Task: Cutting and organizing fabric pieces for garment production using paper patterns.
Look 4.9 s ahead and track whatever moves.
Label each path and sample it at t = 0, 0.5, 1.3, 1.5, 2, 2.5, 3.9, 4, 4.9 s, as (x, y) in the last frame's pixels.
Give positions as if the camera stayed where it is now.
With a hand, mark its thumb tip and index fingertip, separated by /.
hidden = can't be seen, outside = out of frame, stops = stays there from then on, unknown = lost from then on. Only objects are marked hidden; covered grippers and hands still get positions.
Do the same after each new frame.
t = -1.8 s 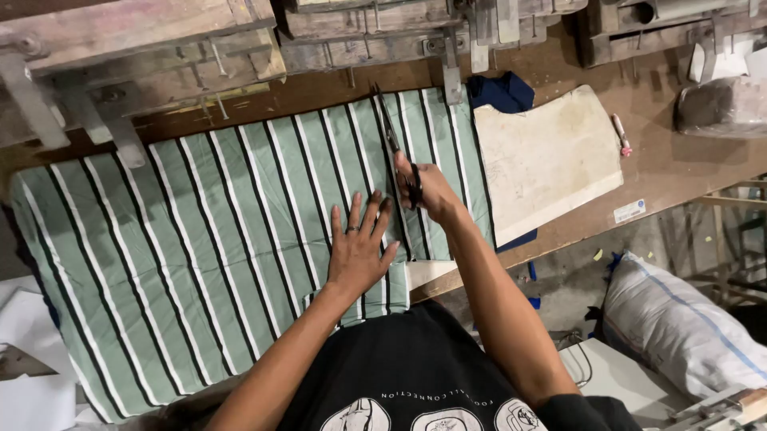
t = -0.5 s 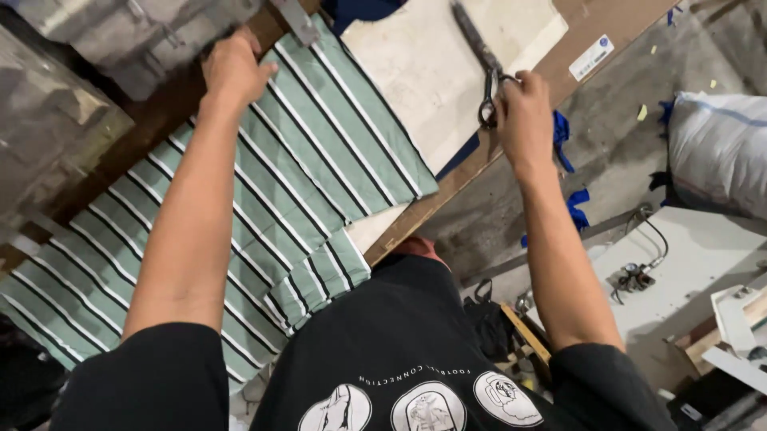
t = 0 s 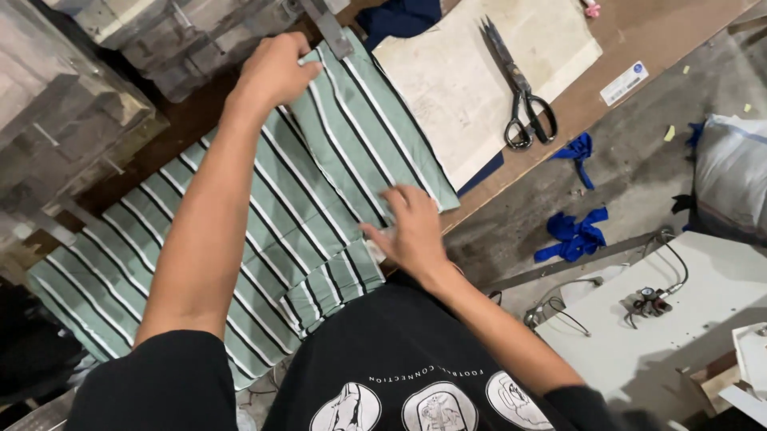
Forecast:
black tailor's scissors: (519, 86) (519, 86) (519, 86) (519, 86) (519, 86) (519, 86) (525, 73) (531, 70) (451, 110)
folded green striped fabric panel: (366, 138) (366, 129) (529, 107) outside (607, 25) (610, 20) (626, 21) (632, 21) (619, 28)
left hand: (318, 65)/(303, 48) (319, 78)/(307, 80) (523, 12)/(511, 15) outside (540, 91)/(525, 93) (573, 88)/(546, 79) (579, 96)/(564, 87) (572, 96)/(548, 95) (560, 88)/(531, 95)
right hand: (362, 226)/(382, 193) (347, 192)/(363, 151) (563, 149)/(565, 114) (766, 10)/outside (695, 31)/(680, 6) (686, 19)/outside outside (703, 14)/outside (714, 7)/outside

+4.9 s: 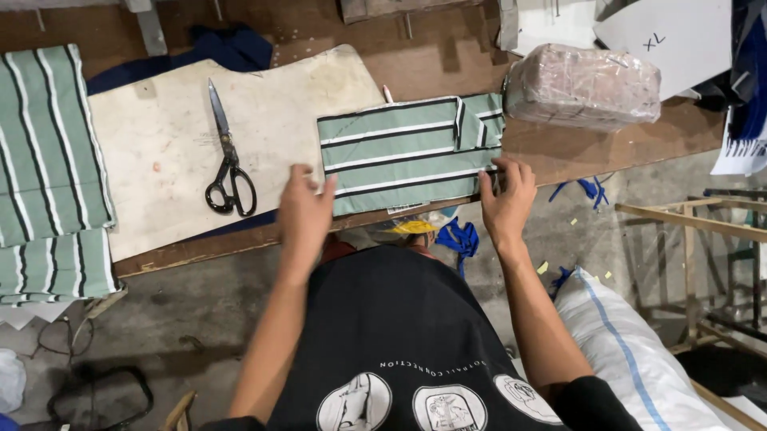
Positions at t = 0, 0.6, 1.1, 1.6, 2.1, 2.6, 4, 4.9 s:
black tailor's scissors: (228, 151) (228, 151) (228, 151) (228, 151) (228, 151) (228, 151) (253, 192) (347, 263)
folded green striped fabric panel: (410, 153) (377, 159) (374, 161) (372, 162) (372, 166) (373, 162) (332, 165) (358, 172)
pink and white marking pen: (387, 95) (387, 95) (387, 95) (387, 95) (397, 99) (430, 60) (398, 71) (398, 71)
left hand: (332, 177)/(310, 171) (299, 175)/(276, 154) (298, 177)/(277, 154) (298, 178)/(276, 154) (299, 179)/(276, 157) (293, 188)/(274, 183) (303, 212)/(301, 209) (314, 219)/(310, 221)
right hand: (482, 175)/(495, 162) (423, 192)/(425, 171) (472, 144)/(498, 105) (476, 108)/(481, 98) (406, 94)/(395, 90) (463, 66)/(463, 53) (277, 219)/(285, 224) (364, 296)/(369, 294)

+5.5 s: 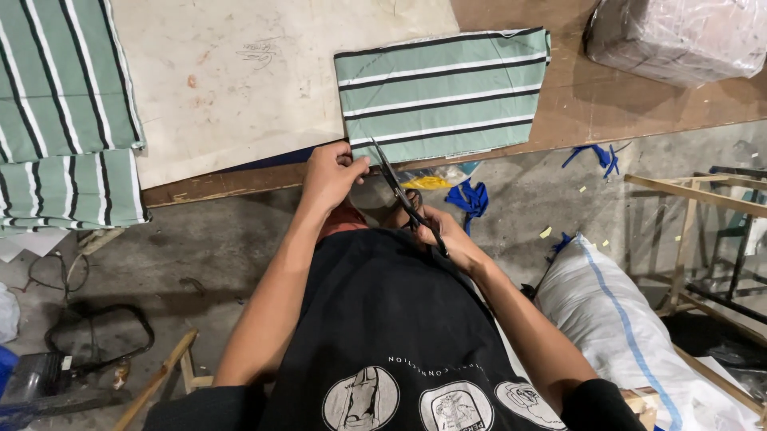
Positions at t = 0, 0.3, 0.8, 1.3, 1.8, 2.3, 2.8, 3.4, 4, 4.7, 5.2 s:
black tailor's scissors: (399, 194) (395, 192) (393, 195) (390, 191) (383, 179) (382, 176) (376, 159) (371, 150) (366, 140) (383, 133) (506, 191)
trapezoid striped fabric scrap: hidden hidden hidden hidden hidden hidden hidden hidden (360, 147) (285, 118) (257, 9)
left hand: (368, 159)/(359, 169) (368, 160)/(364, 167) (368, 162)/(365, 166) (366, 161)/(363, 168) (366, 163)/(364, 169) (365, 161)/(364, 166) (366, 164)/(365, 167) (367, 165)/(363, 169) (366, 164)/(363, 170) (299, 133)/(291, 115) (382, 70)/(359, 6)
right hand: (419, 230)/(416, 230) (413, 232)/(414, 233) (412, 236)/(415, 237) (406, 231)/(411, 235) (397, 213)/(402, 223) (395, 212)/(403, 218) (391, 192)/(399, 203) (384, 176)/(396, 192) (380, 167)/(399, 183) (404, 184)/(414, 186) (500, 223)/(493, 228)

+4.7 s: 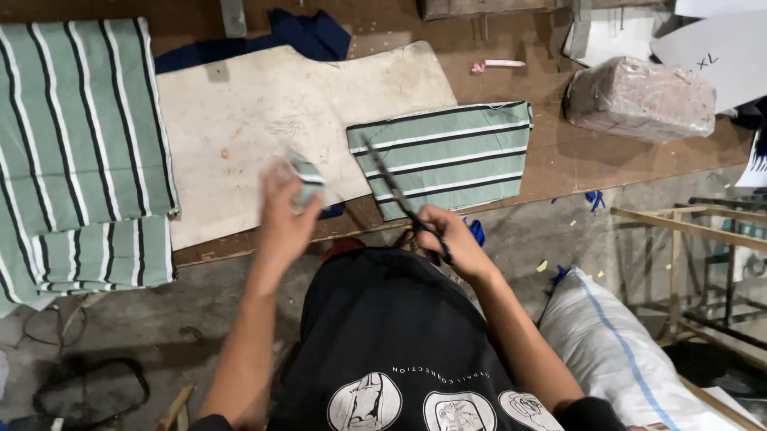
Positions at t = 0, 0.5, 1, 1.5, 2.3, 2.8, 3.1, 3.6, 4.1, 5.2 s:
black tailor's scissors: (398, 195) (506, 239) (531, 257) (527, 255) (443, 257) (405, 248) (398, 244) (389, 236) (389, 238) (376, 223)
folded green striped fabric panel: (443, 158) (443, 158) (434, 146) (402, 146) (399, 126) stops
trapezoid striped fabric scrap: (304, 180) (281, 87) stops
left hand: (322, 196)/(314, 181) (393, 139)/(372, 89) (470, 179)/(476, 125) (439, 149)/(402, 106) (364, 192)/(336, 186) (358, 199)/(341, 189) (361, 201)/(342, 191) (360, 204)/(338, 191) stops
right hand: (418, 240)/(426, 239) (504, 269)/(497, 273) (531, 282)/(519, 288) (523, 282)/(523, 289) (460, 289)/(469, 281) (431, 285)/(433, 282) (416, 274)/(416, 276) (408, 266)/(414, 266) (408, 272)/(421, 271) (387, 249)/(401, 254)

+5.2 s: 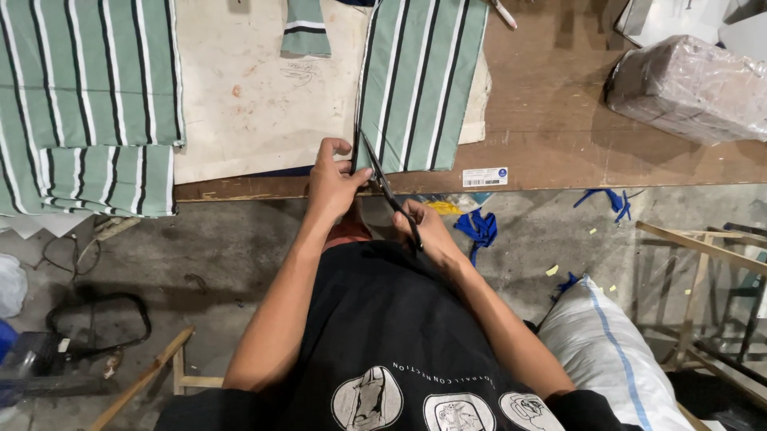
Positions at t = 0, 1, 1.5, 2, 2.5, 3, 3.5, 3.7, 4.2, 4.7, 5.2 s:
black tailor's scissors: (385, 189) (373, 171) (417, 199) (522, 221) (575, 221) (465, 198) (428, 166) (426, 156) (425, 144) (427, 142) (419, 138)
folded green striped fabric panel: (419, 80) (418, 73) (417, 72) (429, 90) (452, 93) (460, 95) (463, 85) (464, 85) (463, 80) stops
triangular striped fabric scrap: hidden (359, 165) (265, 93) (262, 104) stops
left hand: (369, 170)/(347, 149) (366, 177)/(348, 154) (299, 117)/(267, 64) (465, 156)/(479, 95) (526, 110)/(493, 64) (380, 85)/(346, 74) (381, 93)/(359, 67) (379, 89)/(364, 71) (377, 86)/(366, 83) (374, 86)/(366, 90) (370, 88)/(363, 97)
right hand: (392, 216)/(406, 225) (379, 197)/(398, 209) (412, 239)/(438, 236) (520, 258)/(509, 263) (580, 260)/(574, 263) (484, 233)/(486, 232) (455, 194)/(445, 212) (452, 180)/(446, 203) (449, 169)/(449, 189) (446, 172)/(470, 180) (441, 165)/(463, 176)

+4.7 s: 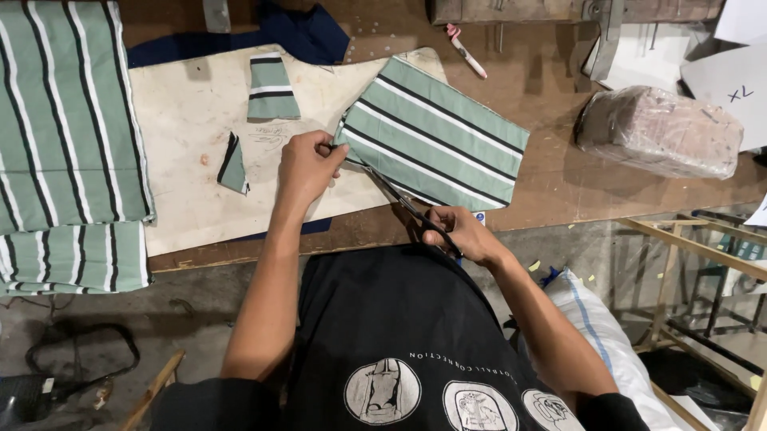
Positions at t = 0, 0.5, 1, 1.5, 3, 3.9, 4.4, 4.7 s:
black tailor's scissors: (404, 202) (395, 198) (389, 195) (386, 191) (364, 174) (388, 210) (370, 230) (297, 195)
triangular striped fabric scrap: (234, 168) (234, 168) (234, 168) (234, 168) (234, 168) (260, 132) (287, 68) (287, 68)
thin striped fabric trimming: hidden hidden hidden (339, 150) (336, 158) (261, 133) (294, 61) (294, 61)
left hand: (346, 148)/(339, 150) (343, 149)/(336, 157) (343, 149)/(335, 156) (341, 149)/(334, 158) (335, 153)/(323, 163) (261, 141)/(255, 117) (206, 189)/(173, 171) (169, 209)/(112, 195)
right hand: (424, 237)/(449, 236) (419, 230)/(442, 231) (410, 229)/(427, 234) (404, 224)/(423, 231) (374, 201)/(394, 214) (393, 252)/(400, 256) (378, 274)/(391, 267) (318, 224)/(345, 213)

